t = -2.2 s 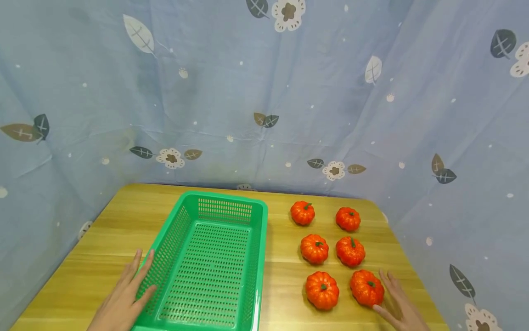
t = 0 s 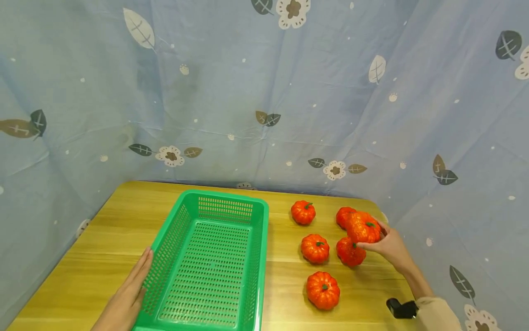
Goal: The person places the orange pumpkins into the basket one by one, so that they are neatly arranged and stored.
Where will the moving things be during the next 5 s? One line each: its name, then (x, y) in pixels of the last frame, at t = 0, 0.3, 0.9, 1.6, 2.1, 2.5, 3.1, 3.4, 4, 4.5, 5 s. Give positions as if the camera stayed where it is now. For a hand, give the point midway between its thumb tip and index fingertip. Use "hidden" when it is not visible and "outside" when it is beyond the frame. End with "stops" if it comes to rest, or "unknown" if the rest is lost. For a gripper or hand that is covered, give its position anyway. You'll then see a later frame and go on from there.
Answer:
orange pumpkin: (364, 229) (321, 193) (245, 166) (193, 195) (194, 216) (199, 225) stops
right hand: (360, 230) (319, 196) (241, 167) (188, 201) (193, 222) (197, 229) (198, 229) (198, 231) (213, 194) (334, 213) (386, 258)

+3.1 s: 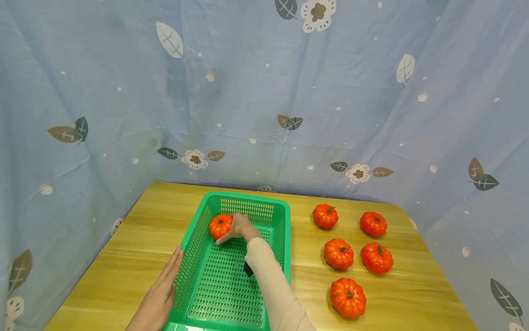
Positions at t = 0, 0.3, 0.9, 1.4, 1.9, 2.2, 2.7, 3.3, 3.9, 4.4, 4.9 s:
right hand: (221, 230) (220, 232) (237, 196) (360, 218) (417, 268) (402, 285) (391, 296) (393, 285) (391, 264) (380, 255) (373, 252)

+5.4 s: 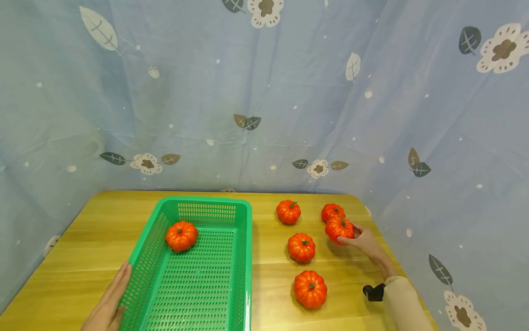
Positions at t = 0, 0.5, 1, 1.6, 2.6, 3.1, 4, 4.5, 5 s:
orange pumpkin: (340, 230) (318, 196) (281, 177) (229, 186) (171, 270) (168, 272) (164, 276) stops
right hand: (340, 229) (318, 195) (281, 175) (226, 184) (166, 272) (165, 275) (165, 281) (166, 280) unknown

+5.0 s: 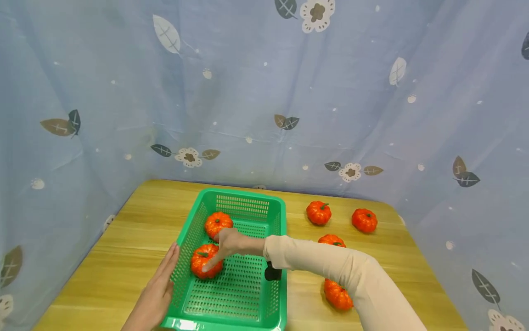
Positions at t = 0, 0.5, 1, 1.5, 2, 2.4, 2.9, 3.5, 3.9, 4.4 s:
orange pumpkin: (365, 220) (365, 220) (365, 220) (365, 220) (365, 220) (365, 220) (365, 218) (366, 195) (328, 170) (251, 202)

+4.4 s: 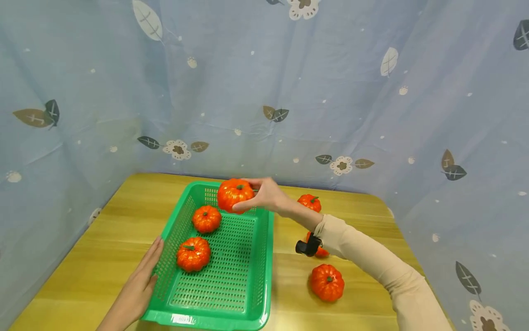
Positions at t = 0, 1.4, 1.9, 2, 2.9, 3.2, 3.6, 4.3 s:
orange pumpkin: (236, 196) (187, 291) (188, 291) (188, 291) (190, 287) stops
right hand: (233, 196) (185, 290) (188, 288) (188, 288) (194, 276) (223, 244) (339, 239) (356, 282)

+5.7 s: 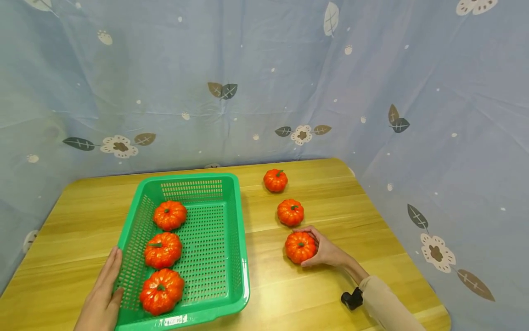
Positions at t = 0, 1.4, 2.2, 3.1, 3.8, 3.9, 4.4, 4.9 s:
orange pumpkin: (301, 247) (220, 157) (206, 207) (209, 212) stops
right hand: (297, 247) (216, 155) (201, 209) (208, 209) (209, 213) (209, 204) (248, 189) (309, 195)

